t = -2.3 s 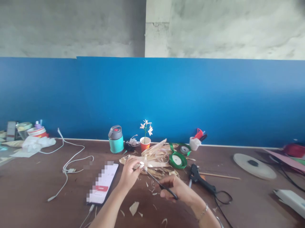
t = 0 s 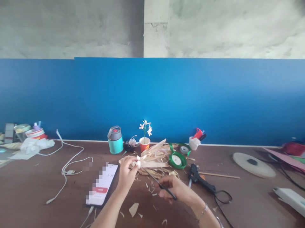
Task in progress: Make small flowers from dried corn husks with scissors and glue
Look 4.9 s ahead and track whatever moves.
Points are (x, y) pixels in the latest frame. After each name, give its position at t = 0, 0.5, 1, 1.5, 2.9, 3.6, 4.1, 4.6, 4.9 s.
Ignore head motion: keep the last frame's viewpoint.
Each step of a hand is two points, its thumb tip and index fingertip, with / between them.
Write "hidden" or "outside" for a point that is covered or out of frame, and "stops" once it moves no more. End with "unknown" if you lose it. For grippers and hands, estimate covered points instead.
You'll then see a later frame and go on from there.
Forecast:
right hand: (159, 196)/(156, 189) (160, 187)/(158, 183) (157, 188)/(155, 184) (158, 187)/(156, 183) (158, 186)/(156, 183) (158, 187)/(156, 184) (158, 188)/(156, 185) (163, 192)/(159, 187) (164, 195)/(161, 191)

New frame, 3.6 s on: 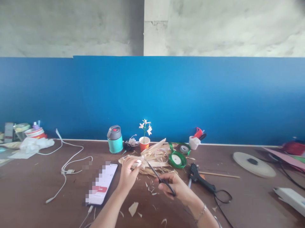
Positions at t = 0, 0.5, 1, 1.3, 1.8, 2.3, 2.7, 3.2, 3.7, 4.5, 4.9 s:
right hand: (158, 186)/(156, 184) (157, 187)/(156, 185) (162, 191)/(159, 187) (164, 194)/(160, 190) (163, 195)/(160, 190) (163, 194)/(160, 191) (163, 194)/(160, 191) (162, 193)/(161, 190) (162, 193)/(161, 190) (160, 190)/(157, 185) (160, 189)/(157, 186)

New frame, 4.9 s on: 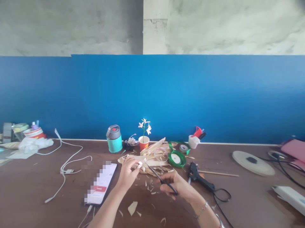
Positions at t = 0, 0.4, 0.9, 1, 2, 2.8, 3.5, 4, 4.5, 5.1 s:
black-handled scissors: (160, 179) (160, 179) (161, 175) (162, 175) (163, 170) (170, 176) stops
small corn husk flower: (142, 165) (142, 165) (142, 164) (142, 164) (144, 163) (148, 168) (145, 160) stops
left hand: (139, 165)/(141, 166) (139, 165)/(141, 168) (140, 165)/(141, 166) (141, 165)/(141, 166) (146, 166)/(144, 168) (150, 171)/(148, 167) (140, 161)/(143, 163) (144, 163)/(144, 168) (145, 163)/(144, 169) (145, 163)/(142, 170)
right hand: (160, 188)/(157, 185) (160, 189)/(157, 186) (159, 182)/(158, 178) (159, 179)/(159, 174) (167, 178)/(167, 175) (157, 172)/(156, 173) (144, 164)/(146, 167) (148, 166)/(145, 164) (149, 164)/(147, 164) (148, 164)/(147, 168)

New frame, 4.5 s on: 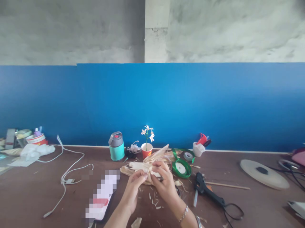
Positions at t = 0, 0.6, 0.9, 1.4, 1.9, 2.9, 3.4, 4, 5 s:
left hand: (149, 174)/(148, 180) (149, 174)/(146, 182) (149, 174)/(146, 179) (146, 173)/(148, 175) (146, 172)/(146, 178) (146, 173)/(148, 174) (150, 176)/(149, 181) (152, 176)/(151, 175) (150, 175)/(148, 174)

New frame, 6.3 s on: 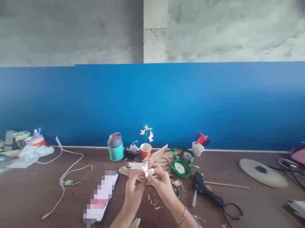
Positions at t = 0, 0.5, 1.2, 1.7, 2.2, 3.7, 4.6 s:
small corn husk flower: (148, 171) (146, 173) (141, 170) (139, 170) (142, 173) (152, 183) (146, 175)
left hand: (146, 175)/(147, 178) (147, 176)/(147, 174) (142, 171)/(141, 172) (141, 169)/(140, 169) (144, 174)/(144, 173) (152, 182)/(152, 187) (145, 174)/(144, 177)
right hand: (146, 175)/(147, 177) (145, 174)/(147, 178) (145, 177)/(145, 174) (157, 164)/(157, 163) (147, 173)/(150, 177) (150, 177)/(155, 182) (151, 173)/(148, 176)

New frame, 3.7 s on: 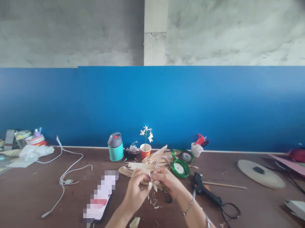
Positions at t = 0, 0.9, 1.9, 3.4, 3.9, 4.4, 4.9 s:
small corn husk flower: (152, 182) (146, 174) (146, 174) (143, 170) (142, 170) (142, 168) (143, 168)
left hand: (151, 181)/(151, 186) (144, 173)/(143, 177) (143, 176)/(145, 180) (143, 172)/(144, 172) (143, 172)/(144, 172) (141, 170)/(141, 178) (141, 171)/(142, 174)
right hand: (149, 176)/(154, 181) (150, 173)/(148, 175) (149, 173)/(149, 177) (142, 175)/(145, 180) (142, 174)/(144, 181) (151, 169)/(153, 173) (152, 168)/(151, 171)

